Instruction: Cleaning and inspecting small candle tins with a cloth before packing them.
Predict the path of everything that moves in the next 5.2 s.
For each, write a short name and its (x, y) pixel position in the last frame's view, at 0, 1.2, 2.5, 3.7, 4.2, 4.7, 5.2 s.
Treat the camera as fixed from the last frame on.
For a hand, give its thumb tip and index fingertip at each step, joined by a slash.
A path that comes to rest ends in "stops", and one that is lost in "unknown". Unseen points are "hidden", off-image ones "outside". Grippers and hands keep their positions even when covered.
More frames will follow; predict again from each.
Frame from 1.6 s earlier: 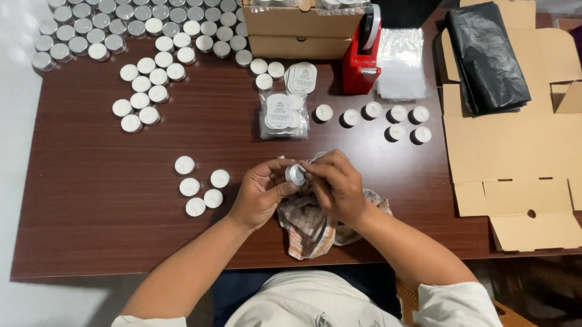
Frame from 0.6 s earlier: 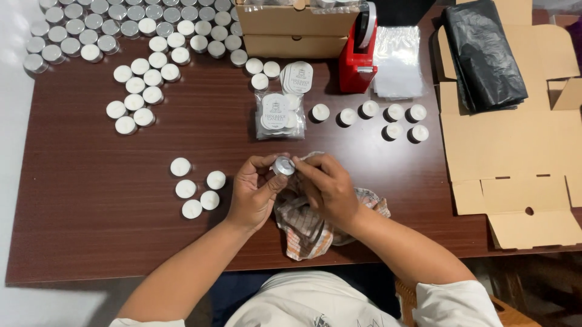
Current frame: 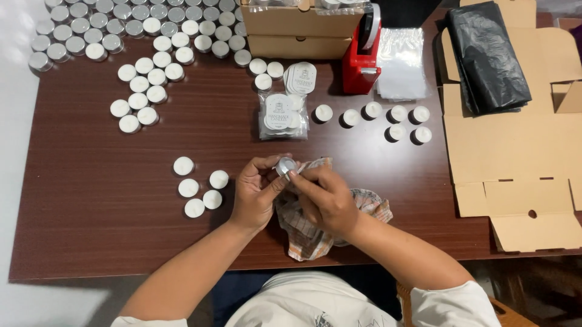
small silver tin with white candle: (286, 167) (291, 169) (295, 171) (302, 182) (287, 168) stops
left hand: (291, 177)/(281, 162) (294, 179)/(288, 159) (299, 180)/(294, 159) (302, 193)/(293, 149) (289, 173)/(288, 150) (288, 172)/(288, 151) (287, 175)/(288, 155)
right hand: (304, 186)/(293, 174) (303, 192)/(290, 177) (314, 172)/(301, 154) (319, 173)/(298, 166) (306, 178)/(294, 156) (310, 175)/(296, 157) (307, 181)/(296, 164)

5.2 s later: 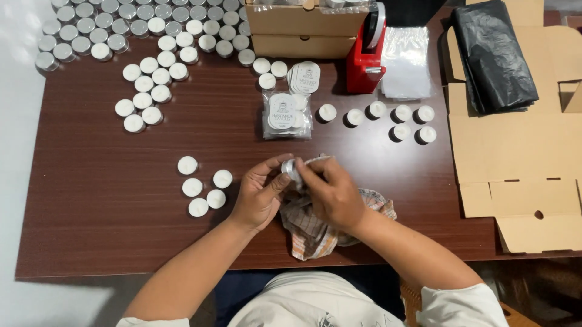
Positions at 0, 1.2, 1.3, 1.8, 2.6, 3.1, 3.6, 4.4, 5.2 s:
left hand: (290, 174)/(292, 155) (306, 185)/(307, 164) (301, 183)/(303, 163) (298, 183)/(301, 164) (278, 173)/(283, 153) (290, 175)/(294, 161) (296, 182)/(299, 172) (296, 181)/(298, 165) (295, 179)/(297, 166)
right hand: (310, 180)/(299, 164) (313, 176)/(306, 173) (309, 187)/(301, 183) (308, 180)/(305, 175) (283, 224)/(279, 182) (279, 231)/(280, 174) (282, 219)/(289, 156) stops

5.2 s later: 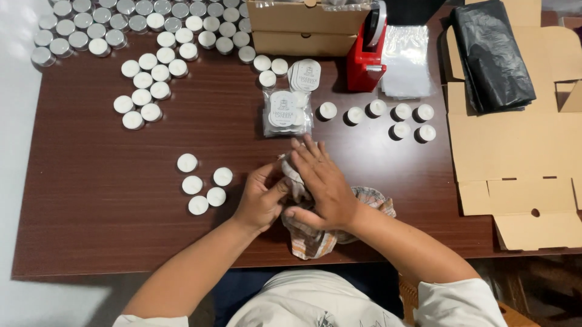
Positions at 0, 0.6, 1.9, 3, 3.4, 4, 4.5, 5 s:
small silver tin with white candle: hidden hidden (284, 164) (279, 160) (305, 183) (377, 128) stops
checked cloth with orange stripes: (318, 220) (318, 220) (318, 220) (316, 217) (318, 220) (327, 206) (324, 206) (315, 208)
left hand: (296, 176)/(299, 163) (299, 181)/(301, 168) (286, 165)/(291, 152) (269, 161)/(279, 142) (300, 181)/(308, 162) (326, 208)/(323, 181) (308, 194)/(321, 184) (239, 186)/(234, 159)
right hand: (284, 214)/(289, 153) (284, 220)/(293, 152) (284, 223)/(288, 167) (304, 186)/(299, 181) (304, 194)/(304, 171) (374, 135)/(385, 127) (348, 143)/(355, 135) (318, 170)/(315, 170)

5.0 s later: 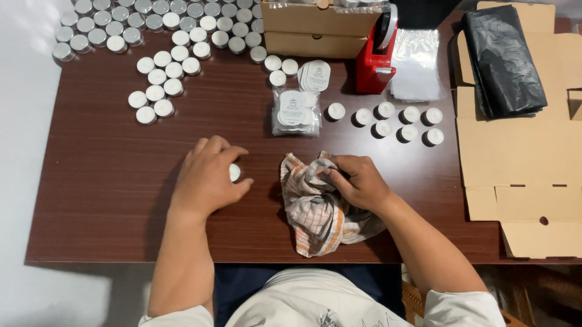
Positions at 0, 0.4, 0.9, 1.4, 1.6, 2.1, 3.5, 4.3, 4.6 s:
small silver tin with white candle: (233, 173) (233, 163) (313, 178) (295, 159) (297, 162) (303, 170) hidden (308, 174) (310, 176)
checked cloth with orange stripes: (321, 207) (321, 206) (324, 212) (327, 215) (327, 214) (326, 218) stops
left hand: (247, 183)/(243, 156) (236, 169)/(238, 155) (312, 184)/(315, 165) (295, 163)/(297, 148) (308, 172)/(310, 159) (307, 173)/(305, 156) (308, 189)/(305, 151) (303, 175)/(309, 160) (306, 179)/(310, 163)
right hand: (325, 170)/(322, 169) (331, 159)/(325, 154) (333, 169)/(340, 171) (290, 220)/(293, 168) (292, 222)/(305, 154) (299, 209)/(307, 143) (305, 218)/(296, 186) (322, 172)/(317, 168) (318, 180)/(310, 180)

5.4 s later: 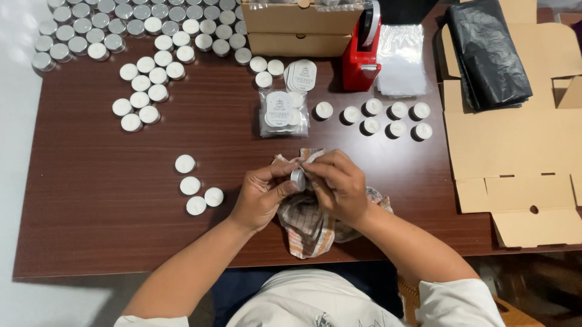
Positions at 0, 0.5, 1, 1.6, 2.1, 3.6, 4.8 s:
left hand: (300, 184)/(299, 165) (296, 182)/(297, 164) (301, 186)/(299, 167) (295, 184)/(295, 167) (294, 181)/(291, 162) (294, 180)/(295, 162) (303, 192)/(294, 153)
right hand: (310, 169)/(304, 167) (301, 185)/(296, 187) (305, 178)/(301, 179) (300, 185)/(297, 188) (305, 169)/(301, 169) (299, 185)/(294, 183) (313, 172)/(302, 174)

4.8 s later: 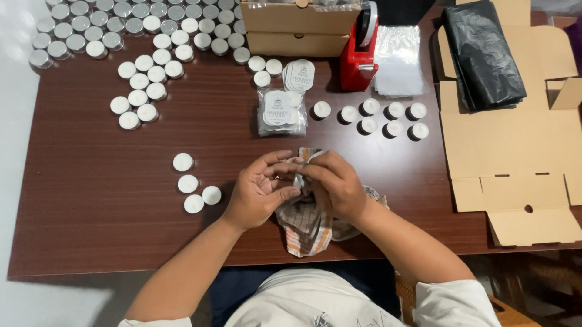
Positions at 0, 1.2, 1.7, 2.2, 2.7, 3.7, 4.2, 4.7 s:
small silver tin with white candle: (299, 183) (297, 176) (296, 175) (295, 175) (295, 172) (283, 162) (276, 158) hidden
left hand: (301, 190)/(292, 151) (294, 181)/(298, 172) (298, 185)/(301, 169) (295, 182)/(298, 164) (298, 178)/(294, 158) (281, 169)/(281, 152) (276, 164)/(277, 147) (283, 167)/(283, 153)
right hand: (310, 170)/(300, 172) (300, 173)/(292, 157) (303, 165)/(296, 162) (300, 170)/(296, 159) (296, 175)/(297, 164) (289, 186)/(291, 149) (277, 220)/(279, 166) (275, 227)/(279, 165)

